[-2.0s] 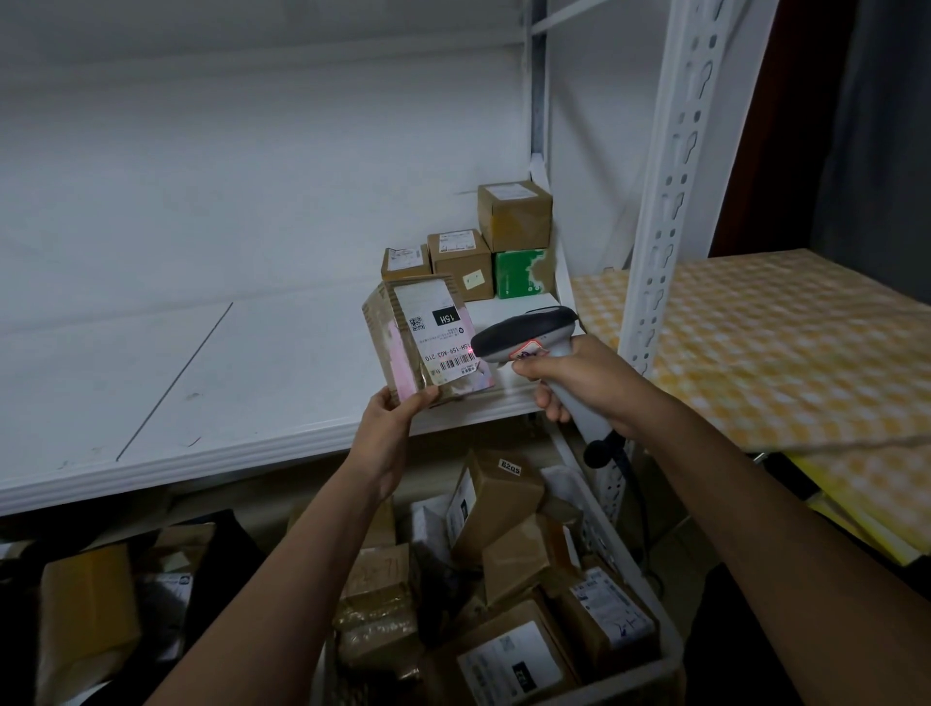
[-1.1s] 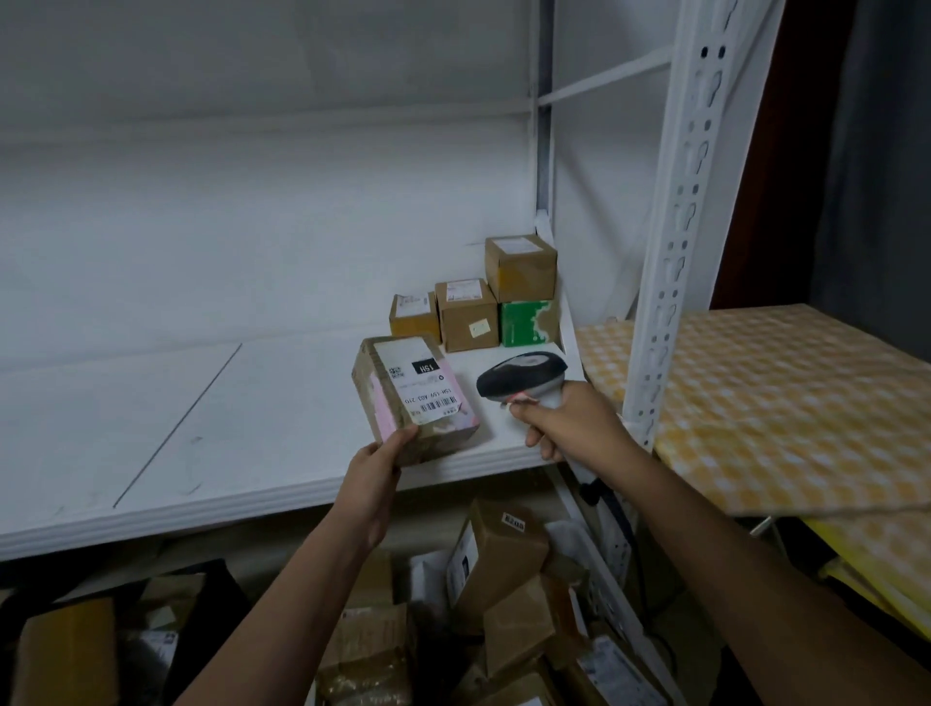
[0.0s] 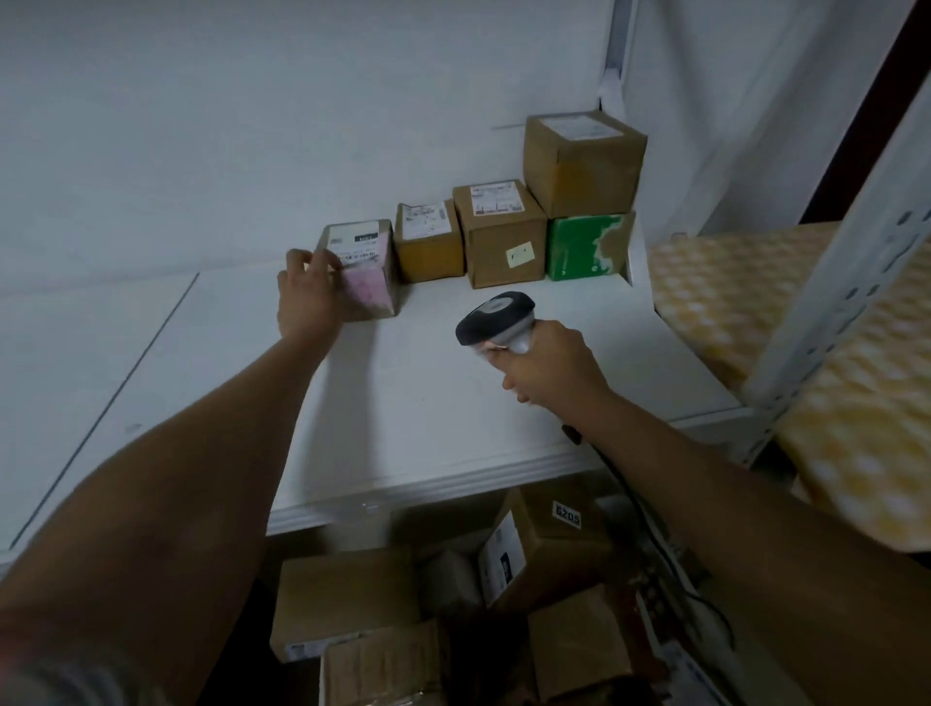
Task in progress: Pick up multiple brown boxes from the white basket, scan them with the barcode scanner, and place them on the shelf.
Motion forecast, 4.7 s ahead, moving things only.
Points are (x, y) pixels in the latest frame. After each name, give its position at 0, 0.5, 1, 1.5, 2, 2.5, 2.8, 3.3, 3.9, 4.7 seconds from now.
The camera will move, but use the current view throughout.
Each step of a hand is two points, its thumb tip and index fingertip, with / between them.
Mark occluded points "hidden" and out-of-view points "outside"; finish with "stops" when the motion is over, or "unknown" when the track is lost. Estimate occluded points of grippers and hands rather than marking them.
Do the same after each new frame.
handheld barcode scanner: (499, 325) (496, 333) (497, 412) (477, 590) (485, 590) (555, 560) (662, 540) (727, 449) (703, 433) (723, 423)
cardboard box with pink patch: (358, 268) (357, 241) (356, 250) stops
brown box with red writing on label: (346, 600) (346, 600) (346, 600) (346, 600) (355, 602) (399, 651) (460, 617) (455, 466) (503, 440) (511, 421)
left hand: (342, 285)/(335, 269) (372, 277)/(366, 254) (393, 394)/(404, 377) (326, 648)/(313, 565) (319, 666)/(296, 562) (379, 697)/(323, 600) outside/(447, 671) (466, 586)/(476, 543) (518, 544)/(471, 502) (527, 520)/(470, 472)
right hand: (484, 342)/(506, 346) (483, 352)/(504, 353) (487, 446)/(513, 443) (476, 627)/(499, 639) (476, 628)/(492, 627) (534, 590)/(553, 626) (627, 568)/(637, 604) (672, 481)/(678, 521) (653, 464)/(655, 487) (667, 455)/(672, 478)

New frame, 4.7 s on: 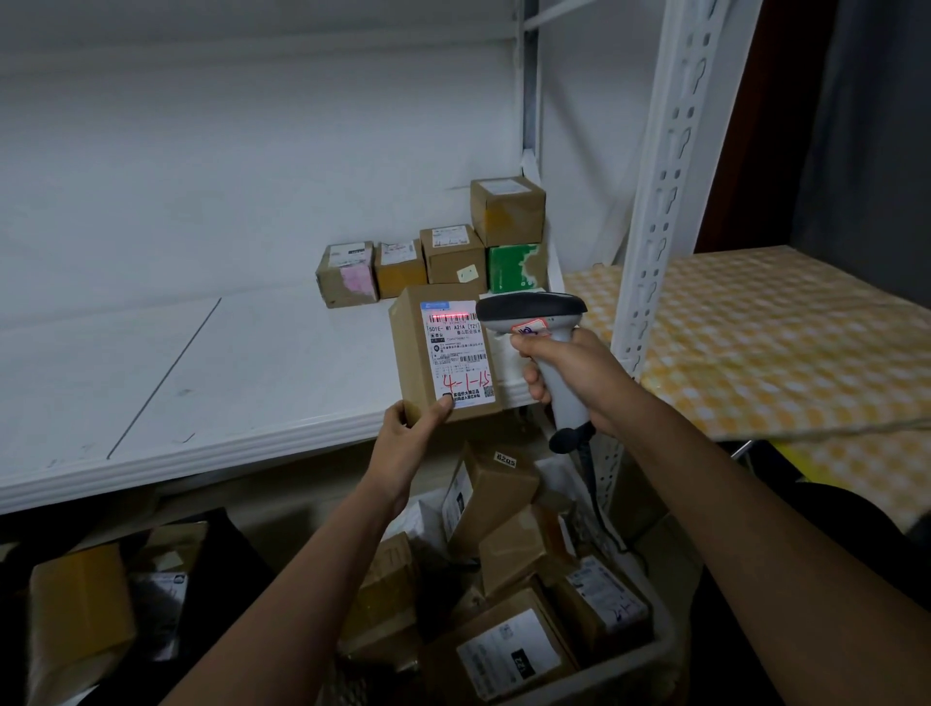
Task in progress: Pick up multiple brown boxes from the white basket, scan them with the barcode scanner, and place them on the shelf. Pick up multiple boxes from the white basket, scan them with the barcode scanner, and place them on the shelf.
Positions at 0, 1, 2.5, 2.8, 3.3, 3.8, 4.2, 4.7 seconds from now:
handheld barcode scanner: (537, 322) (581, 236) (544, 256) (533, 307) (479, 481) (481, 491) (567, 363) (569, 334)
brown box with red writing on label: (444, 352) (451, 296) (456, 215) stops
small brown box with yellow tape: (383, 579) (383, 579) (383, 579) (383, 579) (383, 579) (405, 566) (453, 408) (444, 364)
left hand: (449, 397)/(423, 399) (451, 329)/(456, 347) (448, 254)/(445, 250) (451, 299)/(454, 291) (404, 580)/(386, 554) (399, 595)/(381, 557) (437, 448)/(418, 402) (443, 399)/(436, 350)
right hand: (512, 341)/(517, 355) (595, 266)/(607, 234) (533, 267)/(543, 285) (524, 323)/(536, 337) (472, 502)/(485, 505) (474, 513)/(486, 521) (546, 379)/(548, 405) (547, 347)/(547, 364)

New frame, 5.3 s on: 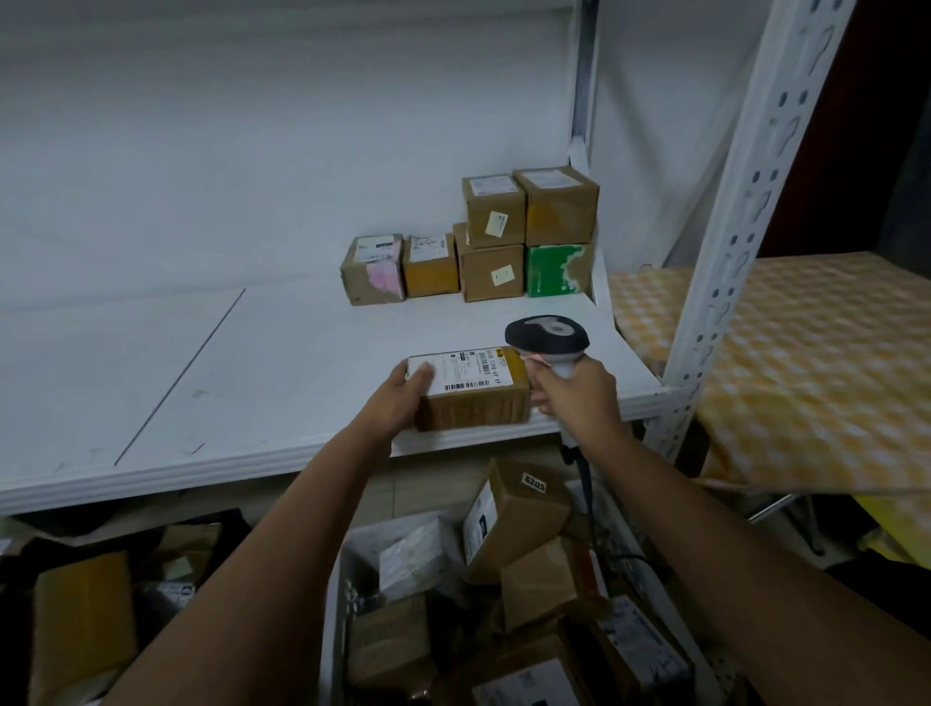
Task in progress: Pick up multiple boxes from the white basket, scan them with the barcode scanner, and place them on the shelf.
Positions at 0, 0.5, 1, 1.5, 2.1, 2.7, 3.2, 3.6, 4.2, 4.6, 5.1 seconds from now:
handheld barcode scanner: (550, 345) (546, 358) (591, 313) (611, 319) (590, 314) (587, 305) (602, 326) (625, 358) (639, 350) (644, 367) (611, 516)
small brown box with yellow tape: (468, 387) (482, 425) (482, 371) (500, 359) (500, 357) (498, 357) (492, 350) (534, 346) (583, 297) stops
left hand: (429, 361)/(413, 358) (451, 410)/(454, 412) (467, 411)/(472, 409) (500, 395)/(490, 393) (500, 396)/(492, 394) (498, 396)/(489, 394) (479, 370)/(461, 376) (527, 364)/(504, 324) (580, 317)/(575, 291) (567, 330)/(560, 293) (515, 561)/(529, 537)
right hand: (527, 357)/(538, 366) (531, 380)/(545, 384) (563, 336)/(562, 347) (575, 337)/(581, 359) (555, 334)/(566, 357) (551, 326)/(560, 347) (570, 345)/(578, 368) (602, 373)/(606, 391) (619, 363)/(618, 372) (622, 382)/(621, 395) (599, 540)/(606, 555)

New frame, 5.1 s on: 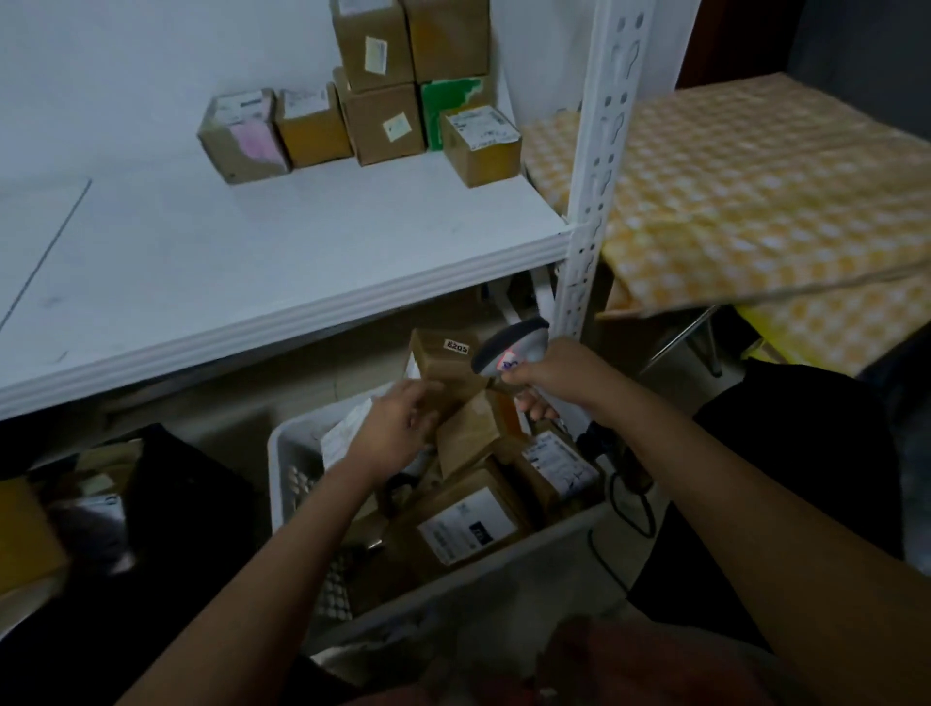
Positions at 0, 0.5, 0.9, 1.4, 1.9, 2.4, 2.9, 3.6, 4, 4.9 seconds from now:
handheld barcode scanner: (515, 352) (562, 363) (560, 366) (509, 365) (482, 348) (508, 264) (516, 116) (489, 141) (491, 150) (537, 183)
orange-taped box with 010 label: (482, 431) (502, 420) (487, 408) (407, 401) (420, 438) (345, 335) (389, 253) (403, 237) (407, 235) (445, 173)
left hand: (433, 412)/(445, 389) (513, 442)/(506, 384) (511, 436)/(498, 368) (393, 453)/(362, 377) (380, 433)/(394, 434) (320, 396)/(342, 377) (388, 311)/(389, 296) (403, 293)/(394, 280) (406, 294)/(399, 281) (457, 206)/(412, 141)
right hand: (504, 374)/(513, 389) (544, 375)/(545, 391) (542, 379)/(539, 393) (481, 375)/(483, 381) (447, 360)/(455, 376) (478, 284)/(476, 294) (465, 145)/(479, 189) (441, 173)/(458, 212) (446, 180)/(458, 217) (511, 200)/(515, 223)

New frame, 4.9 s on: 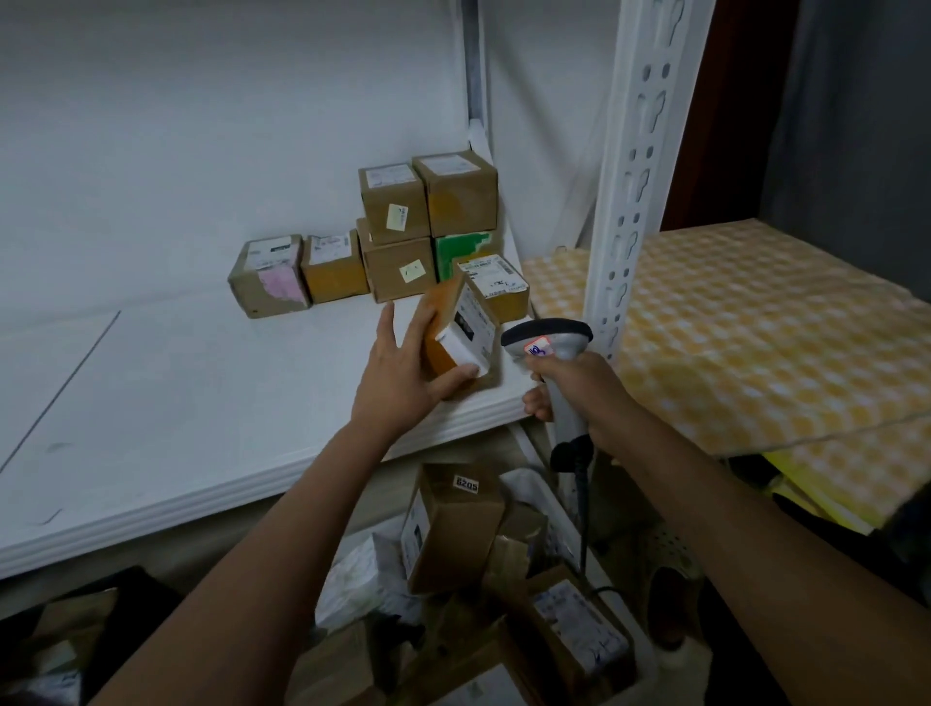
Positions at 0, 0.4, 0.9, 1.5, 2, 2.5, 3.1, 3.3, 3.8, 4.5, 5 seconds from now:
handheld barcode scanner: (550, 346) (542, 347) (541, 348) (523, 370) (511, 538) (514, 581) (536, 534) (546, 509) (524, 419) (445, 371) (455, 366)
orange-taped box with 010 label: (461, 332) (422, 330) (437, 304) (440, 289) stops
flat brown box with 122 label: (473, 678) (473, 678) (473, 678) (473, 678) (473, 678) (475, 705) (417, 632) (400, 596) (357, 467) (368, 407) (364, 409)
left hand: (472, 366)/(430, 303) (419, 341)/(379, 310) (432, 322)/(428, 290) (434, 330)/(422, 292) (445, 641)/(451, 616) outside/(440, 643) (394, 607)/(394, 601) (364, 595)/(381, 590) (358, 528)/(375, 495) (383, 462)/(370, 436) (378, 457)/(367, 433)
right hand: (525, 362)/(530, 382) (514, 361)/(522, 382) (519, 362)/(524, 379) (506, 387)/(511, 407) (497, 565)/(507, 580) (500, 609)/(507, 624) (513, 556)/(514, 576) (516, 527)/(515, 559) (496, 445)/(496, 468) (423, 405)/(444, 427) (437, 404)/(454, 416)

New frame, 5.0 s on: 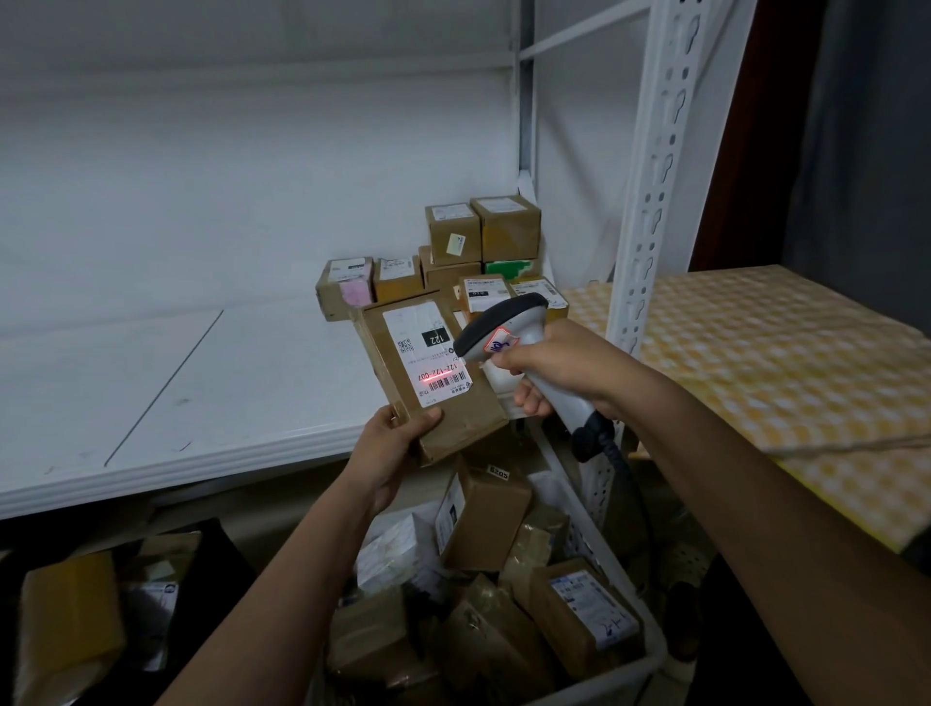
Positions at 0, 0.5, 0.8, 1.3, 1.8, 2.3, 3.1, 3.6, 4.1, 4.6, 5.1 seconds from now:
handheld barcode scanner: (508, 335) (512, 336) (564, 365) (646, 384) (657, 385) (622, 378) (612, 380) (513, 492) (478, 529) (482, 497) (506, 480)
flat brown box with 122 label: (431, 377) (433, 374) (460, 397) (545, 372) (553, 369) (507, 362) (535, 352) stops
plain brown box with clear tape: (371, 633) (371, 633) (371, 633) (371, 633) (371, 633) (371, 633) (371, 633) (371, 633) (382, 631) (391, 545) (444, 535)
left hand: (439, 413)/(428, 400) (442, 409)/(432, 398) (439, 402)/(446, 409) (520, 365)/(505, 355) (525, 359)/(517, 353) (518, 403)/(512, 358) (507, 384)/(519, 348) (404, 540)/(412, 514) (380, 657)/(365, 593) (362, 543)/(384, 556) (439, 515)/(451, 530)
right hand: (493, 359)/(503, 373) (498, 360)/(509, 374) (546, 383)/(550, 406) (621, 394)/(617, 419) (633, 394)/(628, 412) (600, 389)/(597, 404) (592, 392)/(591, 407) (499, 509)/(507, 530) (464, 545)/(476, 570) (466, 512)/(466, 527) (484, 496)/(486, 504)

